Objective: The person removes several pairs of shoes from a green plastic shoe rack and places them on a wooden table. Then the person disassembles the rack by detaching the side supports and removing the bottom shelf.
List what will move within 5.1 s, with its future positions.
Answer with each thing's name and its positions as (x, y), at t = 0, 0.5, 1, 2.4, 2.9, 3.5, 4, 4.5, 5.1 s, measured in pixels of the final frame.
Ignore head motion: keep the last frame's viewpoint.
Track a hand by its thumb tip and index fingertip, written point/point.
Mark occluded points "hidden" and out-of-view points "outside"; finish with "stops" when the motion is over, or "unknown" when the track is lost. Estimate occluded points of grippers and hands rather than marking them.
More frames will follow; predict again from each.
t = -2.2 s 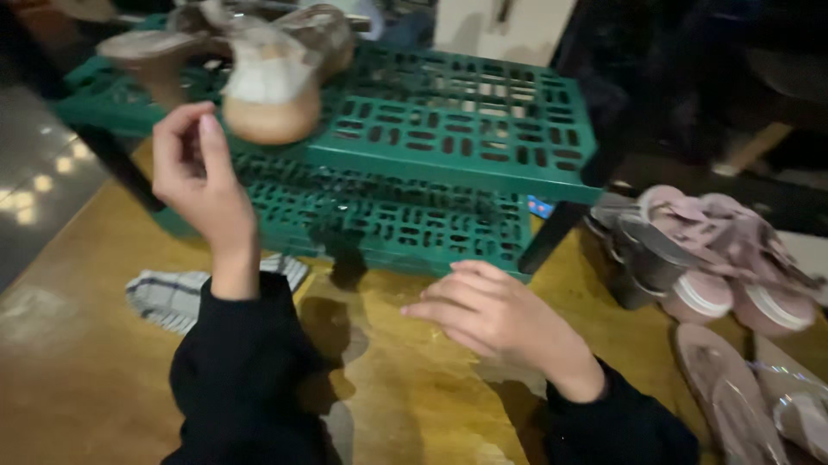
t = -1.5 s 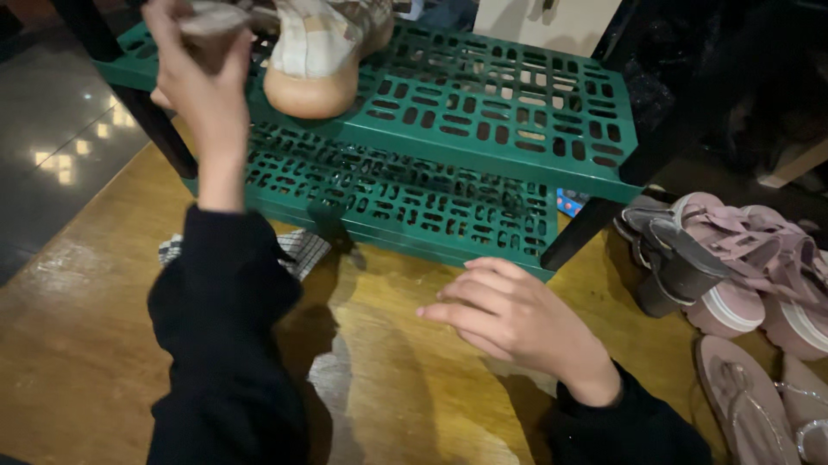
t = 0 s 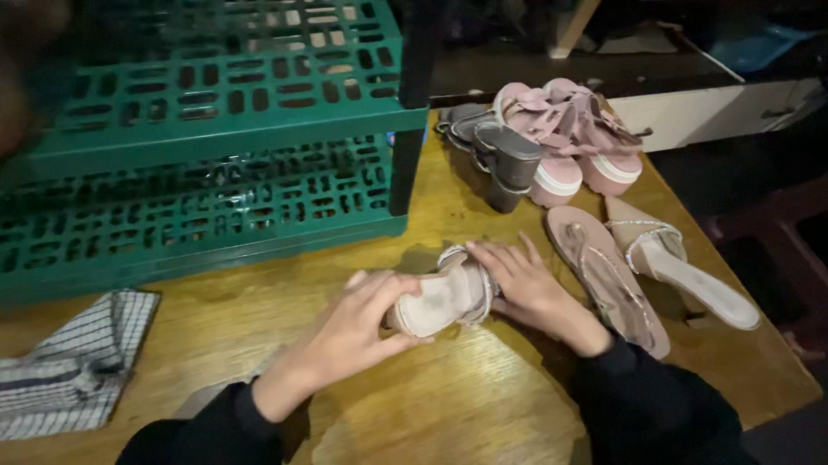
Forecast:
beige high-heeled mule with rhinestone strap: (446, 294) (452, 273) (466, 272) (626, 251) (626, 254) (644, 259) stops
white sneaker with pink accents: outside outside outside outside outside outside outside outside (319, 290)
left hand: (426, 344)/(416, 290) (431, 336)/(418, 276) (453, 367)/(428, 291) (444, 353)/(443, 302) (444, 352)/(447, 307) (356, 267)/(355, 254) (129, 184)/(108, 174) outside (286, 389)/(222, 353)
right hand: (489, 306)/(469, 244) (501, 292)/(490, 246) (446, 352)/(460, 289) (650, 309)/(652, 282) (648, 318)/(655, 282) (359, 269)/(349, 252) (345, 277)/(327, 260) (362, 209)/(346, 171) (329, 353)/(313, 334)

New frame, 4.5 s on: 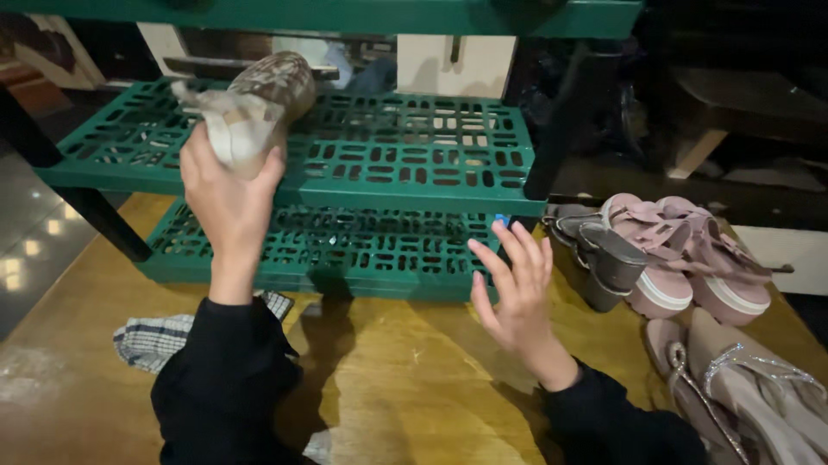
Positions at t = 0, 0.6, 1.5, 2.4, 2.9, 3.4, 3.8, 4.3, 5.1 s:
white sneaker with pink accents: (256, 110) (437, 337) (654, 401) (680, 397) (680, 392) (694, 396) (685, 393) (698, 398) (729, 427)
left hand: (275, 152)/(203, 121) (382, 412)/(353, 360) outside/(629, 448) outside outside/(676, 455) (531, 440)/(548, 422) (521, 436)/(533, 425) (519, 436)/(531, 424) (495, 419)/(504, 403)
right hand: (478, 276)/(475, 243) (427, 390)/(425, 365) (704, 440)/(676, 414) (725, 425)/(750, 392) (724, 413)/(750, 384) (627, 427)/(624, 367) (639, 417)/(626, 368) (654, 430)/(645, 377) (533, 394)/(523, 339)

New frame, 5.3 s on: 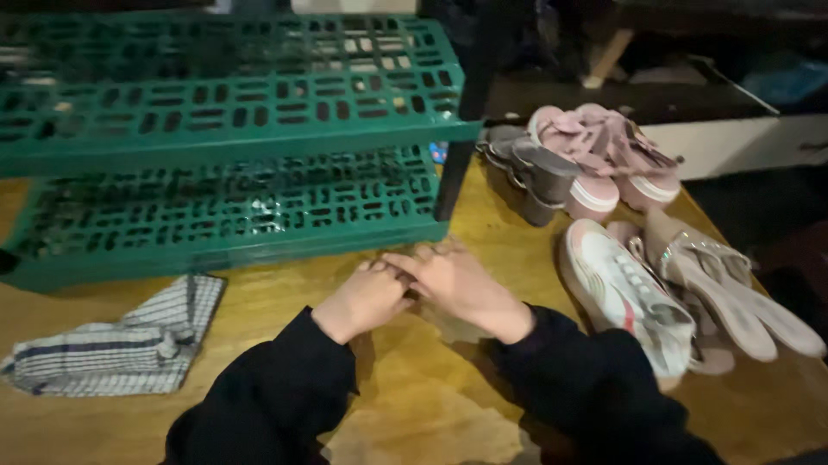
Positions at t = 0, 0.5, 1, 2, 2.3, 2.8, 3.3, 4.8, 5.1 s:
white flip-flop: hidden outside outside (525, 266) (652, 278) (651, 272) (645, 263) stops
white flip-flop: hidden outside outside hidden hidden hidden hidden outside (426, 90)
left hand: (408, 307)/(407, 286) (330, 140)/(329, 122) outside (448, 281)/(475, 269) (482, 315)/(534, 308) (486, 321)/(515, 290) (478, 300)/(491, 276) (351, 43)/outside (396, 265)/(414, 261)
right hand: (409, 288)/(388, 255) (414, 65)/(397, 18) outside (533, 365)/(540, 352) (652, 354)/(674, 332) (645, 359)/(670, 315) (502, 305)/(501, 277) outside (460, 246)/(484, 251)

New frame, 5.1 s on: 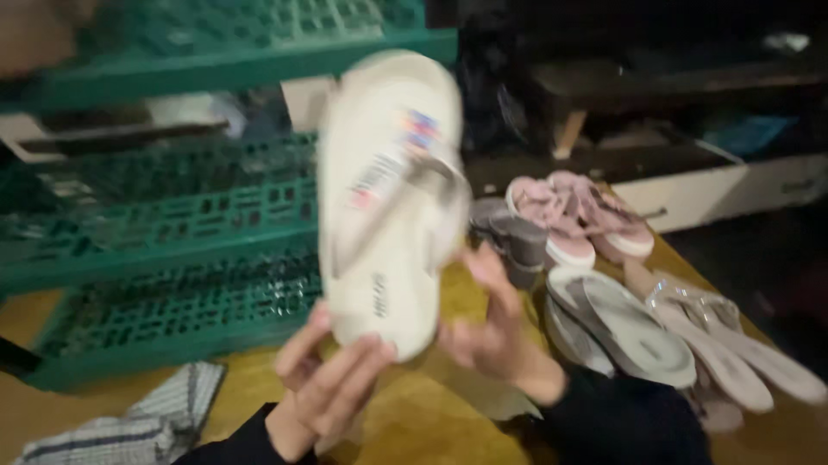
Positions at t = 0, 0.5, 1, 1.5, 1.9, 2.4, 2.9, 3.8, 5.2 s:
white flip-flop: (388, 207) (472, 356) (502, 361) (500, 355) (502, 356) (503, 352) (543, 279) (559, 226) (556, 218)
left hand: (377, 347)/(388, 343) (465, 427)/(461, 401) (476, 448)/(477, 428) (473, 448)/(476, 426) (470, 447)/(475, 425) (473, 450)/(479, 424) (474, 450)/(475, 417) (470, 450)/(474, 416) (66, 53)/outside
right hand: (441, 325)/(451, 329) (479, 434)/(480, 396) (556, 435)/(542, 400) (499, 429)/(514, 373) (504, 423)/(511, 380) (504, 420)/(512, 365) (563, 342)/(570, 290) (562, 258)/(576, 214) (355, 69)/outside

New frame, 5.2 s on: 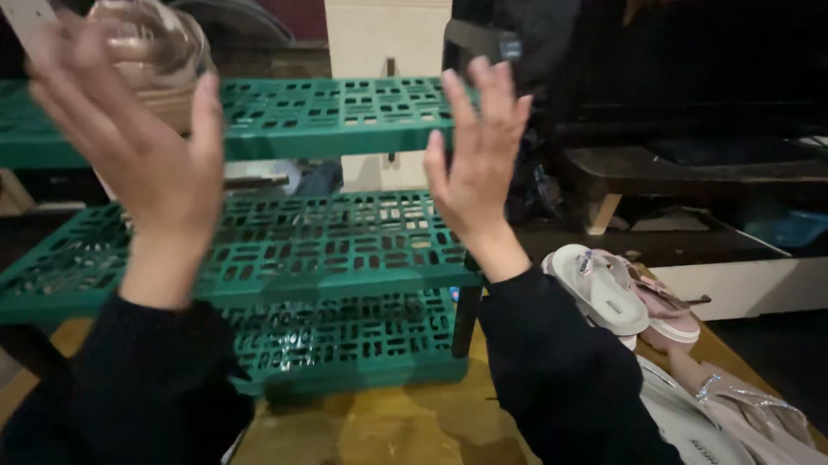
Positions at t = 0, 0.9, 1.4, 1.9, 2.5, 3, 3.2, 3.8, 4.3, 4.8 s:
pink high-top sneaker: (149, 58) (192, 123) (459, 316) (632, 316) (707, 309) (701, 311) (689, 321) stops
left hand: (204, 114)/(111, 50) (226, 193)/(41, 161) (413, 449)/(409, 423) (666, 417)/(654, 378) (541, 445)/(557, 414) outside/(523, 449) outside/(521, 459) (492, 439)/(500, 421) (403, 422)/(408, 420) (390, 414)/(394, 405)
right hand: (435, 139)/(446, 86) (415, 145)/(407, 118) outside/(459, 460) (656, 414)/(676, 379) (751, 328)/(760, 322) (776, 359)/(769, 337) (736, 355)/(730, 330) (466, 437)/(456, 417) (456, 395)/(450, 393) (480, 375)/(487, 354)

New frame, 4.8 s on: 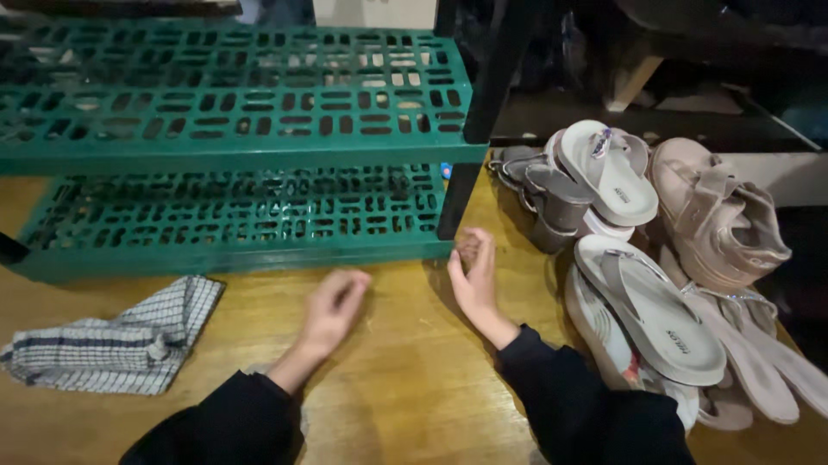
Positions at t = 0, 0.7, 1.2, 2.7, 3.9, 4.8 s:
checkered cloth: (116, 342) (118, 325) (544, 434) (88, 324) stops
left hand: (359, 287)/(364, 279) (119, 311)/(109, 305) outside/(559, 438) (88, 324)/(58, 284) (357, 206)/(335, 156) (324, 191)/(313, 173)
right hand: (456, 255)/(466, 234) (443, 265)/(445, 251) (562, 154)/(556, 153) (334, 426)/(308, 416) (514, 148)/(562, 90) (459, 197)/(490, 138)

